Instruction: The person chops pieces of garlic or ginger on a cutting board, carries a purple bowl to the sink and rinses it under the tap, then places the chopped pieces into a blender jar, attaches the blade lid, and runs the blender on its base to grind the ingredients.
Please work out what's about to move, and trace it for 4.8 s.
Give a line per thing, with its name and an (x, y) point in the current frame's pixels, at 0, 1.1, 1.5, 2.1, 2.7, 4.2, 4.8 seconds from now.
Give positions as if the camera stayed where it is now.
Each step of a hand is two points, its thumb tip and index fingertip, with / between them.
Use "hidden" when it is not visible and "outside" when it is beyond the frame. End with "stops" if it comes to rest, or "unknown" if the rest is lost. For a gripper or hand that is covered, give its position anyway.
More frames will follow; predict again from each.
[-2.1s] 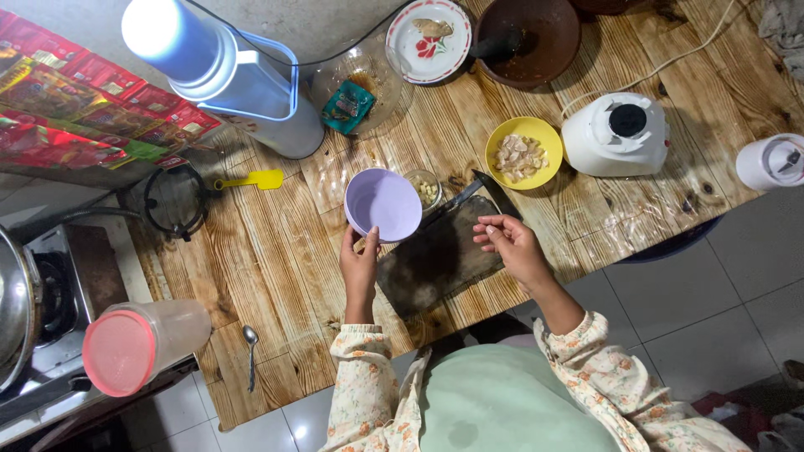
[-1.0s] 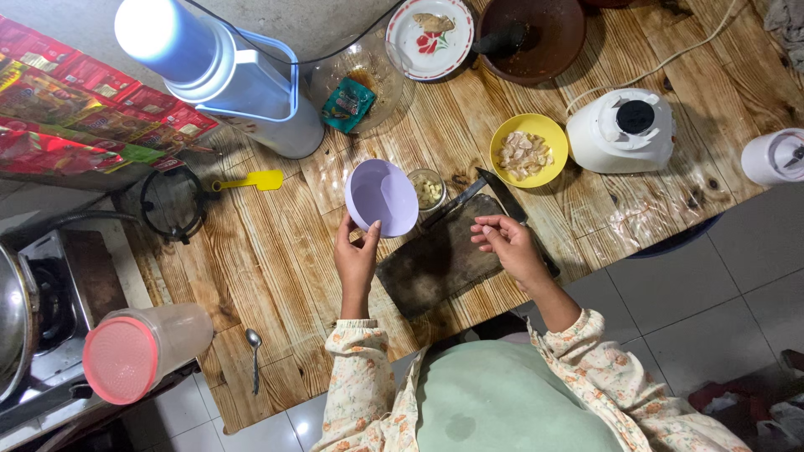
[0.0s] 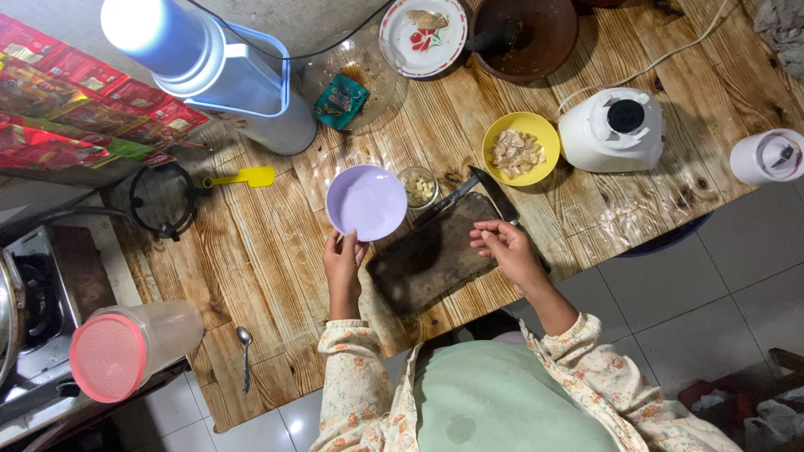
purple plastic bowl: (366, 202) (347, 200) (274, 270) stops
white blender blade lid: (768, 157) (768, 157) (768, 157) (768, 157) (768, 157) outside (650, 234)
left hand: (352, 230)/(345, 224) (348, 226)/(321, 229) (404, 239)/(385, 218) (429, 287)/(427, 265) (644, 125)/(648, 99) (707, 247)/(695, 164) (616, 309)/(569, 215)
right hand: (484, 234)/(476, 228) (520, 239)/(512, 232) (521, 239)/(513, 231) (578, 233)/(570, 220) (726, 80)/(741, 49) (750, 219)/(749, 203) (647, 233)/(586, 238)

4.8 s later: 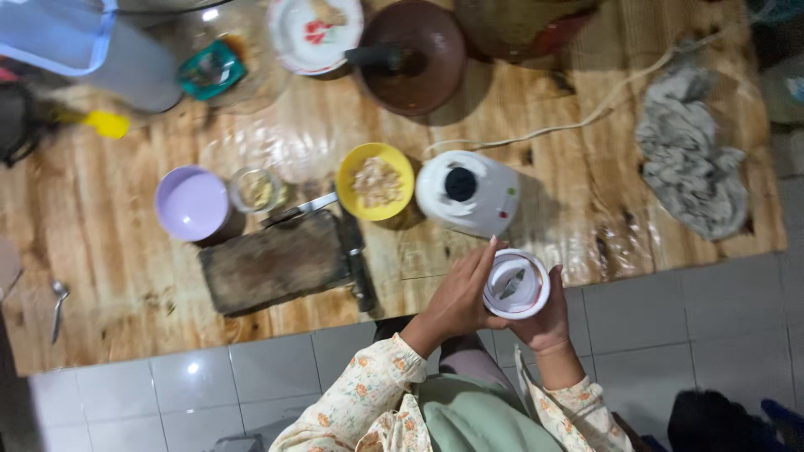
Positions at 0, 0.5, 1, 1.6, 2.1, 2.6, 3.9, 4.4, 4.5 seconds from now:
glass blender jar with chopped garlic: (258, 191) (258, 191) (315, 172) (330, 217) (346, 286) (342, 296) (333, 306) (316, 320) (316, 322)
white blender blade lid: (514, 284) (387, 291) (371, 286) (389, 257) (387, 249) (383, 249) (268, 310) (222, 331) (250, 321)
left hand: (508, 325)/(492, 236) (336, 240)/(305, 214) (348, 181)/(298, 163) (370, 242)/(332, 187) (379, 311)/(373, 232) (379, 313)/(361, 219) (369, 295)/(357, 207) (359, 301)/(374, 213) (359, 303)/(372, 208)
right hand: (560, 266)/(510, 257) (474, 256)/(428, 237) (471, 251)/(425, 233) (482, 229)/(439, 209) (484, 207)/(442, 187) (480, 202)/(439, 180) (381, 274)/(362, 213) (349, 298)/(345, 210) (366, 301)/(360, 202)

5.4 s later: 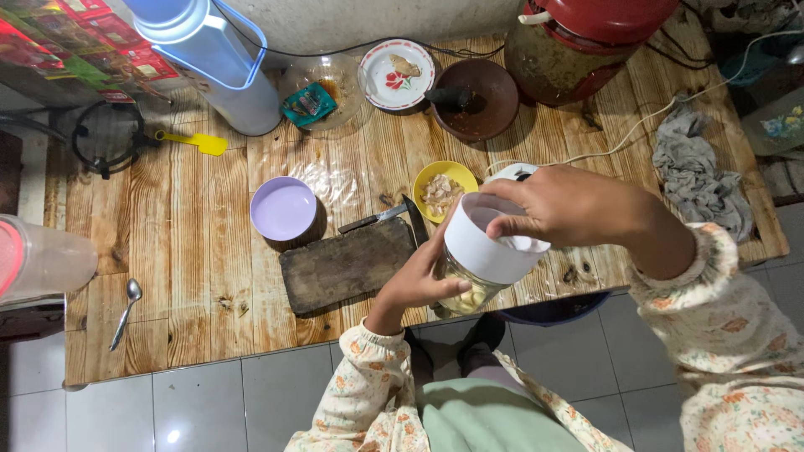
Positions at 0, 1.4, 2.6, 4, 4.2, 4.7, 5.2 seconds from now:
glass blender jar with chopped garlic: (470, 284) (459, 283) (450, 305) (434, 281) (439, 278) stops
white blender blade lid: (495, 239) (494, 256) (502, 250) (497, 257) (511, 255) (468, 273) (474, 265)
left hand: (467, 288)/(459, 201) (456, 325)/(441, 227) (443, 339)/(438, 245) (443, 319)/(406, 239) (448, 315)/(411, 232) (468, 308)/(453, 238) (469, 308)/(458, 236)
right hand: (498, 235)/(481, 192) (517, 236)/(484, 249) (454, 286)/(449, 272) (499, 270)/(513, 241) (525, 284)/(530, 218) (469, 317)/(442, 239) (474, 312)/(468, 226)

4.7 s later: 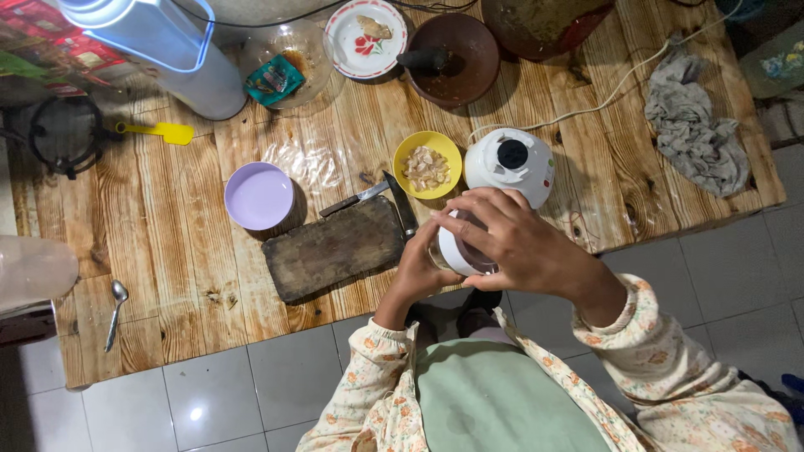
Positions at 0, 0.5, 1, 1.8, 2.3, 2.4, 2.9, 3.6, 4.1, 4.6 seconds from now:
glass blender jar with chopped garlic: (442, 255) (442, 252) (443, 251) (440, 252) (439, 255) (442, 256) (450, 255) (462, 253) (466, 251) (468, 246)
white blender blade lid: (466, 244) (473, 234) (476, 233) (471, 235) (467, 238) (469, 232) (468, 227) (465, 211) (468, 207) (471, 204)
left hand: (469, 277)/(451, 206) (470, 277)/(456, 204) (470, 272)/(455, 204) (468, 275)/(452, 207) (467, 276)/(457, 217) (471, 277)/(460, 215) (491, 261)/(457, 205) (476, 249)/(464, 219) (462, 236)/(485, 233) (436, 218)/(493, 233)
right hand: (468, 289)/(435, 212) (473, 285)/(465, 195) (484, 282)/(454, 202) (475, 282)/(458, 202) (462, 296)/(434, 221) (459, 281)/(439, 208) (455, 238)/(442, 197) (505, 179)/(475, 171) (512, 180)/(471, 183) (504, 178)/(473, 183)

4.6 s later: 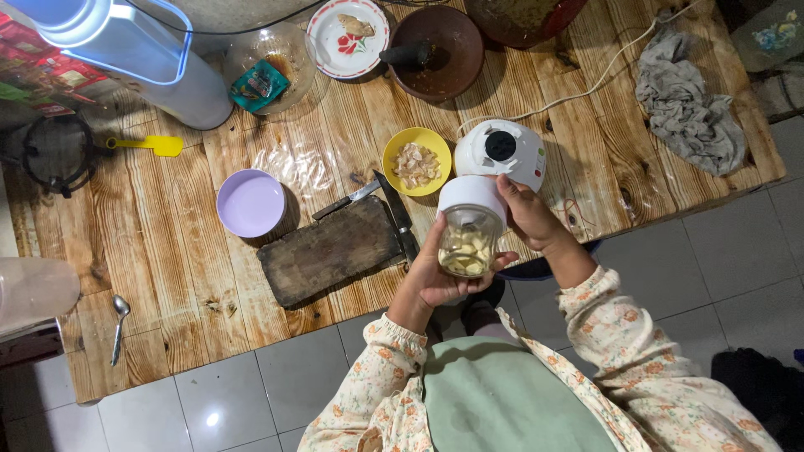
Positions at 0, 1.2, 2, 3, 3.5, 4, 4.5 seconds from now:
glass blender jar with chopped garlic: (469, 242) (472, 208) (505, 184) (467, 180) (466, 169) (457, 145) (465, 142)
white blender blade lid: (472, 201) (469, 239) (484, 229) (493, 211) (488, 191) (446, 170) (456, 168)
left hand: (437, 215)/(494, 230) (417, 215)/(420, 185) (462, 240)/(455, 193) (483, 218)/(424, 142) (472, 208)/(401, 147) (458, 180)/(392, 123) (465, 178)/(401, 117)
right hand: (505, 174)/(474, 180) (502, 188)/(465, 199) (521, 174)/(487, 188) (514, 181)/(479, 190) (502, 178)/(483, 184) (522, 208)/(509, 204) (536, 223)/(523, 219)

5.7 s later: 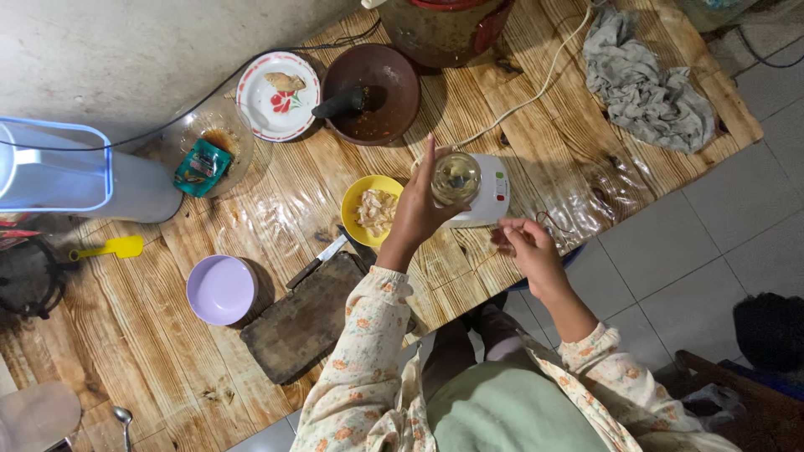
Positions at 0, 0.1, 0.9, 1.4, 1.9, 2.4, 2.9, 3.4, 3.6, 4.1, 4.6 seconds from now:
glass blender jar with chopped garlic: (455, 178) (456, 178) (459, 165) (462, 161) (430, 133) stops
white blender blade lid: (450, 198) (451, 199) (444, 181) (449, 179) (432, 153) stops
grey cleaning rag: (646, 88) (646, 88) (646, 88) (646, 88) (646, 88) (646, 88) (646, 88) (646, 88) (646, 88) outside (651, 19)
left hand: (469, 206)/(432, 131) (471, 208)/(433, 132) (460, 214)/(407, 159) (455, 209)/(398, 163) (439, 219)/(406, 189) (461, 229)/(438, 203) (563, 221)/(547, 197) (608, 163)/(596, 139) (601, 149)/(587, 128) (630, 137)/(614, 113) (532, 153)/(521, 133)
right hand: (506, 226)/(498, 222) (495, 216)/(498, 196) (446, 191)/(442, 137) (440, 188)/(442, 132) (478, 173)/(484, 130) (521, 185)/(500, 183) (620, 175)/(602, 173) (674, 110)/(663, 104) (673, 75)/(679, 59) (610, 78)/(619, 66) (556, 128)/(554, 112)

